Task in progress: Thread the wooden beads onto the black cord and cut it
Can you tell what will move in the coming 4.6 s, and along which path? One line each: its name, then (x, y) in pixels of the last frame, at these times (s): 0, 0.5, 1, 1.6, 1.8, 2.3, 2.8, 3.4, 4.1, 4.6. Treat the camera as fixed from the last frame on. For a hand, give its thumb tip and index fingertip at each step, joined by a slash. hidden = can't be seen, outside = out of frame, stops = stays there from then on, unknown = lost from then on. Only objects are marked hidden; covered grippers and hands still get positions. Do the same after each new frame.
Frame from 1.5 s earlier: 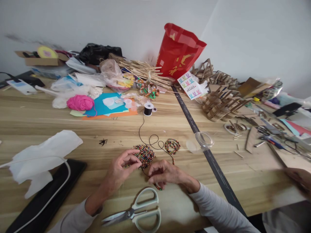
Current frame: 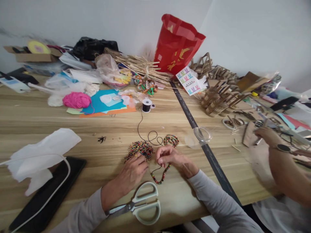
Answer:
left hand: (147, 166)/(148, 170) (142, 164)/(144, 166) (139, 163)/(141, 167) (140, 164)/(142, 168) (141, 167)/(142, 172) (143, 166)/(145, 170) (143, 160)/(142, 159) (143, 162)/(143, 161) (143, 163)/(144, 162) (144, 165)/(145, 163)
right hand: (158, 162)/(158, 160) (151, 163)/(151, 161) (148, 164)/(150, 163) (148, 162)/(150, 162) (148, 162)/(150, 162) (147, 163)/(148, 163) (148, 160)/(149, 163) (147, 163)/(149, 166) stops

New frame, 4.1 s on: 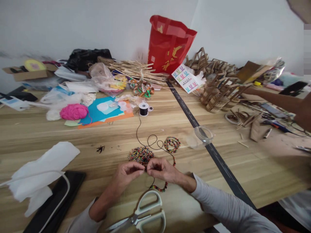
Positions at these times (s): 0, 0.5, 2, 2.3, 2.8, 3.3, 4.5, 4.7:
black cord strung with wooden beads: (162, 190) (162, 190) (162, 190) (165, 190) (163, 187) (161, 188) (156, 188) (157, 188)
left hand: (143, 172)/(144, 170) (144, 173)/(145, 172) (147, 176)/(143, 177) (142, 179)/(137, 180) (135, 174)/(130, 177) (140, 164)/(136, 168) (153, 166)/(150, 170) (153, 167)/(151, 172)
right hand: (146, 173)/(149, 174) (146, 173)/(150, 174) (147, 177)/(149, 172) (160, 151)/(161, 153) (173, 155)/(172, 155) (168, 157)/(168, 160) (149, 164)/(153, 164) (148, 164)/(153, 164)

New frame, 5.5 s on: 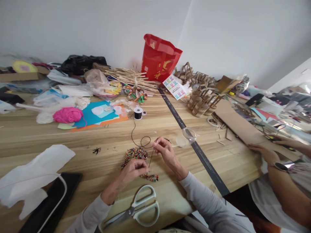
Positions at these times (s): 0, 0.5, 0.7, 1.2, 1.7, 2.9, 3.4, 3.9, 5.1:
black cord strung with wooden beads: (153, 178) (145, 173) (145, 173) (148, 174) (149, 163) (145, 173) (139, 181) stops
left hand: (150, 170)/(146, 174) (144, 163)/(142, 168) (145, 162)/(142, 168) (144, 159)/(147, 161) (130, 169)/(134, 163) (150, 170)/(148, 172) (149, 168)/(144, 169) (148, 170)/(145, 171) (149, 165)/(147, 169)
right hand: (153, 143)/(157, 148) (148, 158)/(142, 152) (145, 162)/(140, 162) (154, 157)/(151, 161) (167, 154)/(165, 158) (150, 169)/(149, 169) (152, 161)/(147, 155) (147, 166)/(144, 167) (146, 163)/(146, 164)

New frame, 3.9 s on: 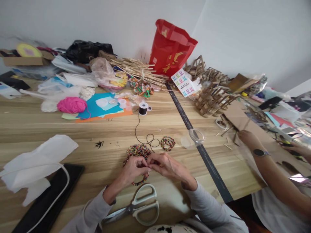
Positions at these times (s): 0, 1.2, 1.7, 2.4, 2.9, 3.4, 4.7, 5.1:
black cord strung with wooden beads: (141, 183) (141, 181) (141, 183) (142, 180) (142, 177) (144, 174) (152, 175) (153, 171)
left hand: (151, 170)/(147, 170) (152, 166)/(150, 169) (153, 170)/(149, 173) (150, 161)/(150, 165) (143, 158)/(144, 160) (136, 154)/(135, 156) (152, 165)/(149, 170) (156, 163)/(154, 167)
right hand: (150, 166)/(147, 167) (150, 163)/(149, 164) (148, 164)/(151, 163) (153, 163)/(152, 165) (157, 163)/(155, 164) stops

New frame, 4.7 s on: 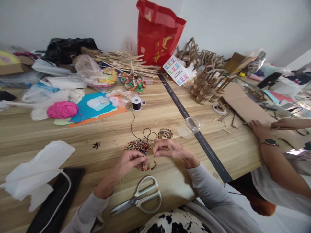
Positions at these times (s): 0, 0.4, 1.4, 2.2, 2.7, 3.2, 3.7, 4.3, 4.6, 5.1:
right hand: (154, 155)/(156, 157) (152, 156)/(154, 157) (148, 159)/(147, 161) (148, 160)/(147, 161) (148, 160)/(146, 161) (147, 159)/(146, 162) (147, 159)/(146, 162) (149, 157)/(148, 159) (149, 158)/(149, 160) (147, 156)/(146, 158)

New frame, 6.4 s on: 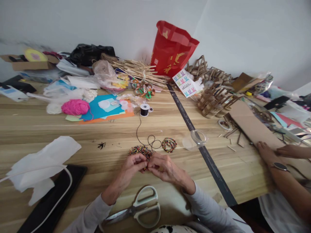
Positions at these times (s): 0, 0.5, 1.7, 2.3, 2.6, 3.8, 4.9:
black cord strung with wooden beads: (145, 169) (145, 171) (155, 169) (154, 168) (154, 164) (147, 163) (148, 167)
left hand: (150, 163)/(147, 164) (152, 165)/(147, 167) (150, 167)/(154, 172) (149, 167)/(154, 171) (149, 165)/(152, 169) (149, 159)/(146, 161) (152, 161)/(150, 163)
right hand: (149, 169)/(149, 171) (149, 170)/(147, 173) (153, 165)/(149, 168) (154, 164)/(152, 165) (154, 159)/(152, 160) (152, 162)/(149, 163) (155, 162)/(156, 164)

